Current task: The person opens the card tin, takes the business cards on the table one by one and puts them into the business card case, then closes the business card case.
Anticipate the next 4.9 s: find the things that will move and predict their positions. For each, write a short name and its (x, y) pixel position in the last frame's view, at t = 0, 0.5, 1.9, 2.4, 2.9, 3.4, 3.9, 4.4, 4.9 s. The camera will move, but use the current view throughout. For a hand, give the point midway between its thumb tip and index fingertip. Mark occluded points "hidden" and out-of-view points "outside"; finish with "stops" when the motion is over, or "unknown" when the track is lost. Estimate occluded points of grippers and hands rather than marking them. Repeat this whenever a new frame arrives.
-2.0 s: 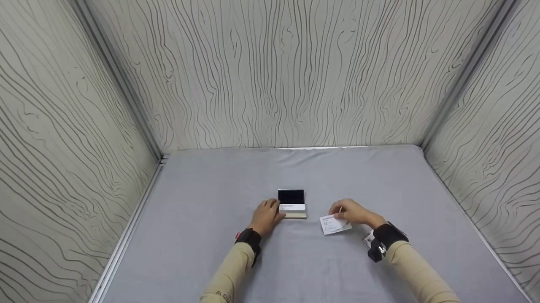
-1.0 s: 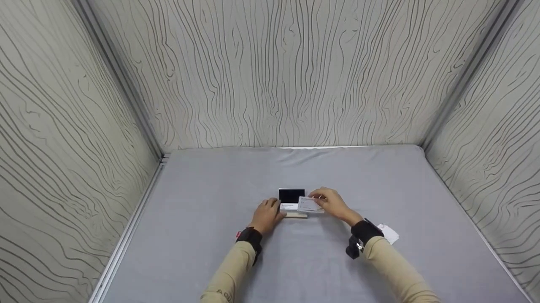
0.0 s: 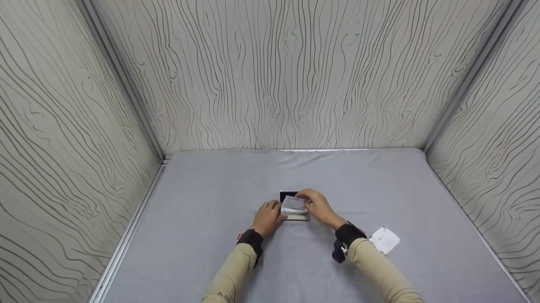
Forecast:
right hand: (307, 206) (304, 208) (300, 218) (301, 216) (316, 220) (327, 222) (341, 227) (356, 233) (375, 244)

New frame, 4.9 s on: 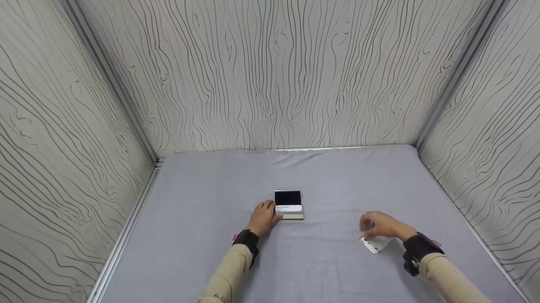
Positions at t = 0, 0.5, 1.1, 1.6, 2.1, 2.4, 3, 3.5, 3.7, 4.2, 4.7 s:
white business card with dark leaf pattern: (375, 244) (375, 244) (373, 241) (374, 239) (378, 233) (379, 231) (363, 222) (342, 218) (335, 217) (322, 212) (308, 206)
right hand: (369, 240) (381, 246) (382, 245) (379, 242) (380, 236) (382, 229) (368, 219) (349, 216) (342, 214) (330, 210) (319, 206)

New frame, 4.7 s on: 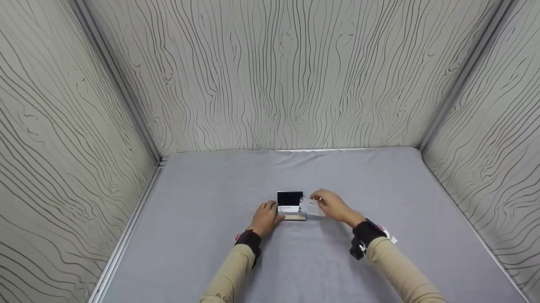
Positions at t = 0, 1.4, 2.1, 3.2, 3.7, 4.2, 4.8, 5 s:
white business card with dark leaf pattern: (312, 207) (291, 206) (289, 206) (287, 209) (287, 209) (291, 209) stops
right hand: (321, 207) (302, 206) (297, 212) (298, 219) (298, 218) (310, 221) (337, 225) (347, 227)

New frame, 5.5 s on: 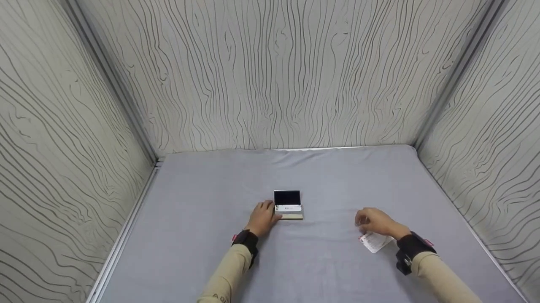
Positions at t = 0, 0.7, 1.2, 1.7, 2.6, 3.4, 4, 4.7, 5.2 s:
white business card with text: (375, 242) (375, 242) (375, 241) (379, 239) (362, 230) (330, 219) (314, 211) (295, 204) (287, 201)
right hand: (364, 233) (380, 247) (381, 245) (383, 240) (367, 228) (337, 218) (323, 211) (306, 205) (298, 203)

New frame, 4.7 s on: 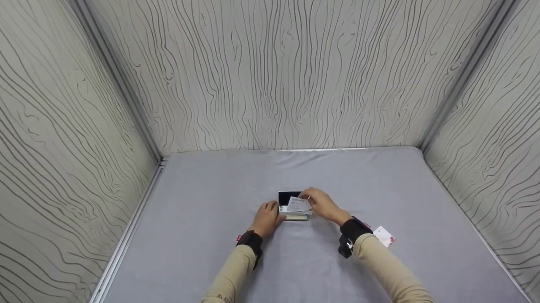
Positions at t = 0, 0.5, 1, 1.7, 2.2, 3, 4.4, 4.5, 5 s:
white business card with text: (300, 205) (292, 202) (292, 204) (290, 205) (290, 205) stops
right hand: (311, 206) (303, 204) (301, 205) (297, 213) (300, 214) (300, 217) (350, 236) (353, 237) (370, 241)

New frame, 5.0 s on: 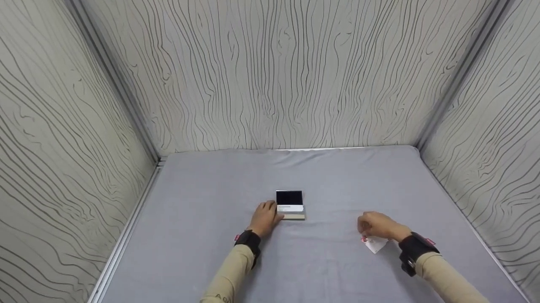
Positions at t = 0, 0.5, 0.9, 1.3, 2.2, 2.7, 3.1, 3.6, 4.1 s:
white business card with red flowers: (375, 243) (375, 243) (375, 241) (378, 238) (346, 221) (326, 210) (313, 206) (298, 203) (290, 204)
right hand: (368, 240) (376, 246) (377, 244) (375, 239) (351, 220) (332, 212) (322, 207) (309, 205) (300, 206)

